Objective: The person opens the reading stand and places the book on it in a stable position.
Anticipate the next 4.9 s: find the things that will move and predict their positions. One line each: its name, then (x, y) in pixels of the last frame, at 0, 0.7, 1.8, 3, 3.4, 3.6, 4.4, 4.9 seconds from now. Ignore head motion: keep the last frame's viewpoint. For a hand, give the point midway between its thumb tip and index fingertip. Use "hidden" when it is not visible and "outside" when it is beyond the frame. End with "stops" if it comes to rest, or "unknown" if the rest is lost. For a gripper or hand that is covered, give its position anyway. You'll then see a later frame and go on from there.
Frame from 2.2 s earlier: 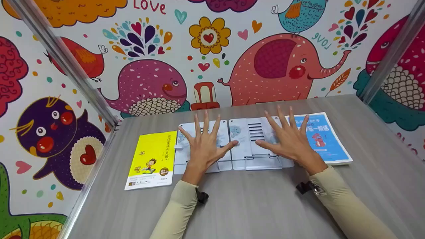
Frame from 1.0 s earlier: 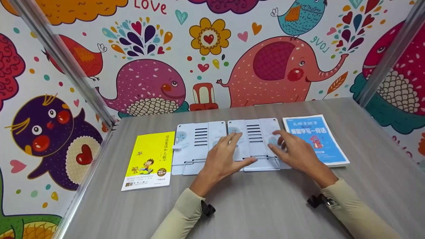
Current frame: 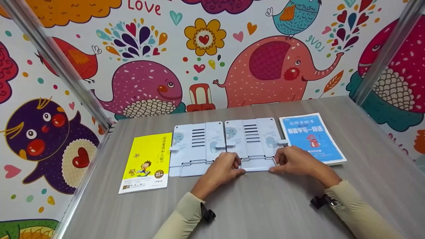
left hand: (242, 172) (242, 173) (240, 154) (231, 146) (230, 146) (230, 145) (229, 147) (228, 148)
right hand: (274, 172) (276, 173) (282, 143) stops

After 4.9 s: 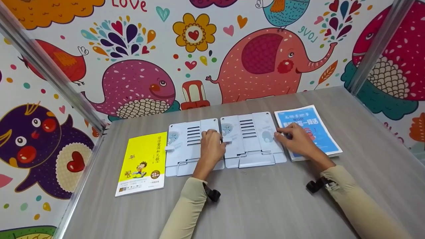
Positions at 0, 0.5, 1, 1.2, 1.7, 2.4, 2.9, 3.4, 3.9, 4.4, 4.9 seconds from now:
white folding reading stand: (250, 138) (251, 138) (253, 134) (254, 133) (255, 129) (256, 128) (254, 131) (254, 133) (251, 134) (247, 135) (246, 139)
left hand: (224, 144) (226, 142) (223, 136) (225, 135) (225, 130) (225, 128) (222, 131) (222, 132) (223, 132) (226, 129) (227, 123)
right hand: (276, 136) (275, 136) (281, 129) (282, 129) (285, 125) (288, 128) (285, 133) (285, 137) (283, 146) (275, 156) (263, 164)

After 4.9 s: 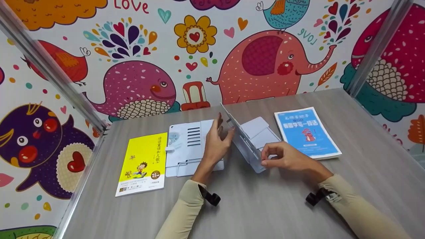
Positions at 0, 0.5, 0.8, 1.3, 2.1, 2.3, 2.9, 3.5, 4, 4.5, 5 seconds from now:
white folding reading stand: (246, 139) (244, 141) (244, 141) (242, 139) (241, 135) (240, 134) (251, 133) (253, 131) (252, 133) stops
left hand: (227, 124) (241, 135) (242, 140) (236, 137) (230, 133) (230, 132) (246, 139) (255, 147) (244, 141) (236, 136) (240, 128)
right hand: (263, 165) (255, 165) (258, 154) (265, 154) (265, 153) (264, 152) (261, 153) (259, 154) (259, 152) (238, 174) (234, 174)

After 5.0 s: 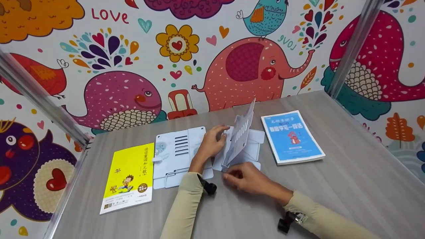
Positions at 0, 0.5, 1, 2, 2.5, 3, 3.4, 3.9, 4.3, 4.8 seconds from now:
white folding reading stand: (238, 139) (239, 139) (242, 134) (243, 129) (243, 130) (242, 130) (241, 131) (237, 127) stops
left hand: (228, 134) (228, 134) (226, 136) (227, 146) (228, 154) (228, 155) (230, 155) (228, 154) (230, 154) (265, 156)
right hand: (223, 181) (228, 165) (243, 163) (267, 143) (271, 136) unknown

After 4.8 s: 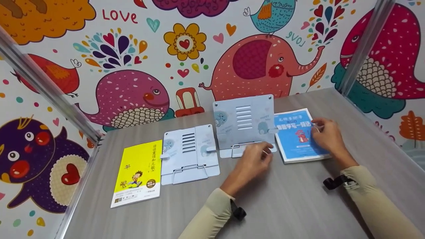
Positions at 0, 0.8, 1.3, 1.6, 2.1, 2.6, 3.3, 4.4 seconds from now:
blue paperback book: (299, 135) (301, 138) (307, 131) (304, 128) (294, 128) (278, 128) (257, 122) (248, 115)
left hand: (272, 155) (286, 155) (292, 150) (288, 152) (278, 155) (262, 153) (237, 142) (226, 133)
right hand: (311, 128) (316, 133) (323, 128) (322, 122) (315, 119) (299, 119) (278, 120) (270, 120)

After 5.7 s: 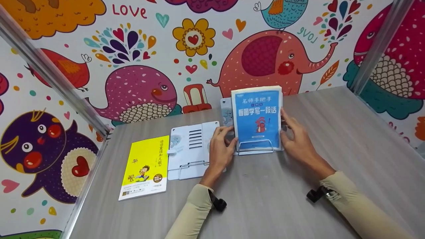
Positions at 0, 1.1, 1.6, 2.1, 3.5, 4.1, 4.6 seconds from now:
white folding reading stand: (228, 119) (228, 119) (228, 119) (228, 120) (246, 116) stops
blue paperback book: (258, 120) (255, 120) (255, 120) (256, 120) (275, 113) stops
left hand: (235, 135) (234, 135) (232, 134) (230, 135) (245, 134) (245, 136) (230, 144)
right hand: (280, 123) (277, 125) (278, 125) (280, 126) (297, 119) (295, 117) (285, 119)

